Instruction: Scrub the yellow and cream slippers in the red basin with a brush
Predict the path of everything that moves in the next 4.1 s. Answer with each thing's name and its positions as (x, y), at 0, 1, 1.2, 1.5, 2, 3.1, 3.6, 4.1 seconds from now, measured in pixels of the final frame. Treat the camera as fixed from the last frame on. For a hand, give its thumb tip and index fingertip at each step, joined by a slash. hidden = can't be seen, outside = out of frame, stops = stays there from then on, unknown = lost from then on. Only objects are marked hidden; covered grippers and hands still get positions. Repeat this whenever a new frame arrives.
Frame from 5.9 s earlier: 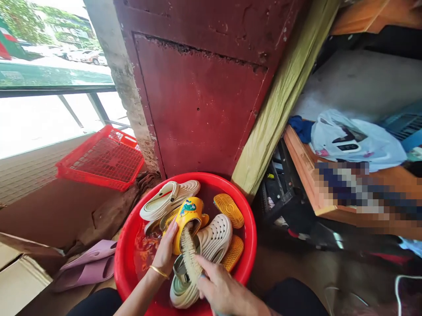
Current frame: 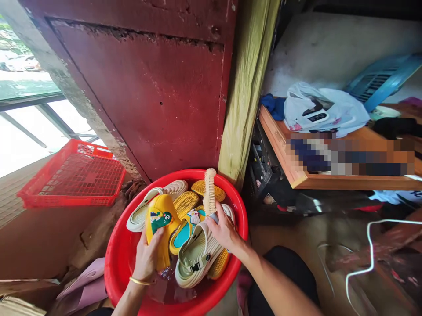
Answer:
yellow slipper with green dinosaur: (160, 226) (179, 240) (179, 239) (180, 236) (176, 242) (176, 232) (174, 232) (178, 225)
scrub brush with blue handle: (210, 200) (207, 207) (206, 208) (206, 210) (190, 224) hidden (187, 217) (197, 213)
left hand: (165, 227)/(160, 222) (174, 228)/(175, 228) (172, 229)/(171, 229) (182, 236)/(178, 228) (178, 241)/(175, 230) (173, 238)/(166, 226) (174, 241)/(162, 220) (173, 243)/(170, 223)

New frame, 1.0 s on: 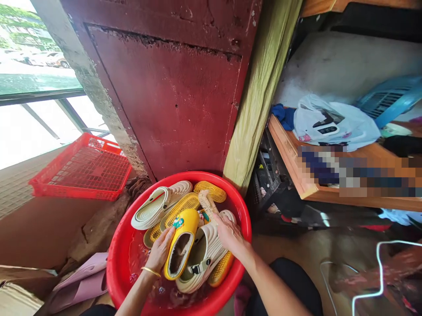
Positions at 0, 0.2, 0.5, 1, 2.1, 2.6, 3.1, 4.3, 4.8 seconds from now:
yellow slipper with green dinosaur: (181, 241) (181, 241) (182, 238) (177, 243) (178, 234) (177, 233) (181, 226) (185, 230) (177, 231)
scrub brush with blue handle: (210, 211) (210, 212) (209, 213) (193, 226) hidden (190, 218) (200, 216) (173, 232) (221, 209)
left hand: (178, 229)/(178, 229) (175, 230)/(173, 229) (184, 238)/(181, 230) (180, 243)/(177, 231) (175, 240)/(169, 227) (177, 243)/(166, 220) (175, 245)/(173, 223) (173, 239)/(176, 232) (176, 242)/(169, 224)

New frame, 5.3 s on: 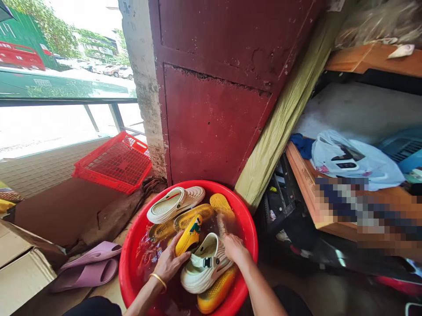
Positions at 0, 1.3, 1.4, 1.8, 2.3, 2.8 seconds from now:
yellow slipper with green dinosaur: (189, 236) (179, 230) (180, 230) (181, 236) (182, 239) (187, 245)
left hand: (188, 251)/(185, 233) (180, 232)/(182, 226) (177, 230)/(177, 227) (181, 239)/(182, 229) (189, 234)/(190, 231) (186, 247)/(185, 232)

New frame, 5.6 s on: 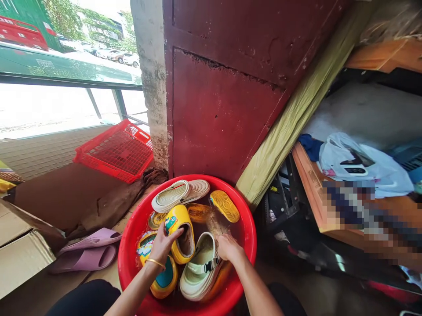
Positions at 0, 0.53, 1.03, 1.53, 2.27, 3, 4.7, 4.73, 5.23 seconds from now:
yellow slipper with green dinosaur: (181, 232) (180, 232) hidden hidden (186, 243) (180, 243) (184, 239) (184, 239) (184, 245)
scrub brush with blue handle: (218, 233) (205, 252) (196, 271) (199, 269) (199, 276) (198, 275) (201, 272) (199, 268) (201, 265)
right hand: (220, 248)/(213, 242) (221, 272)/(208, 254) (201, 279)/(189, 269) (195, 268)/(188, 268) (192, 265)/(187, 262) (208, 291)/(199, 291) (211, 286)/(203, 286) (209, 284)/(201, 284) (196, 259)/(190, 260)

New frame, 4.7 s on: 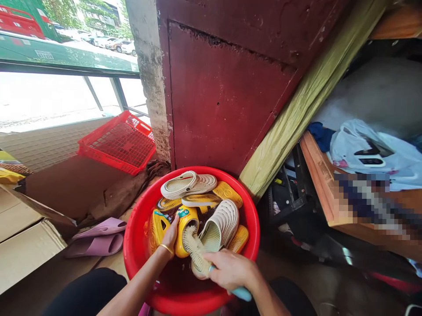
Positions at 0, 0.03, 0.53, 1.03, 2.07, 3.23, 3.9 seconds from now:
yellow slipper with green dinosaur: (187, 229) (187, 229) (187, 235) (186, 230) (183, 221) (194, 208) (195, 207)
scrub brush with blue handle: (203, 262) (201, 258) (203, 254) (201, 261) (219, 255) hidden (225, 214)
right hand: (213, 276)/(206, 275) (211, 274)/(203, 273) (198, 249)/(193, 250) (213, 279)/(204, 281) (231, 272)/(215, 260) unknown

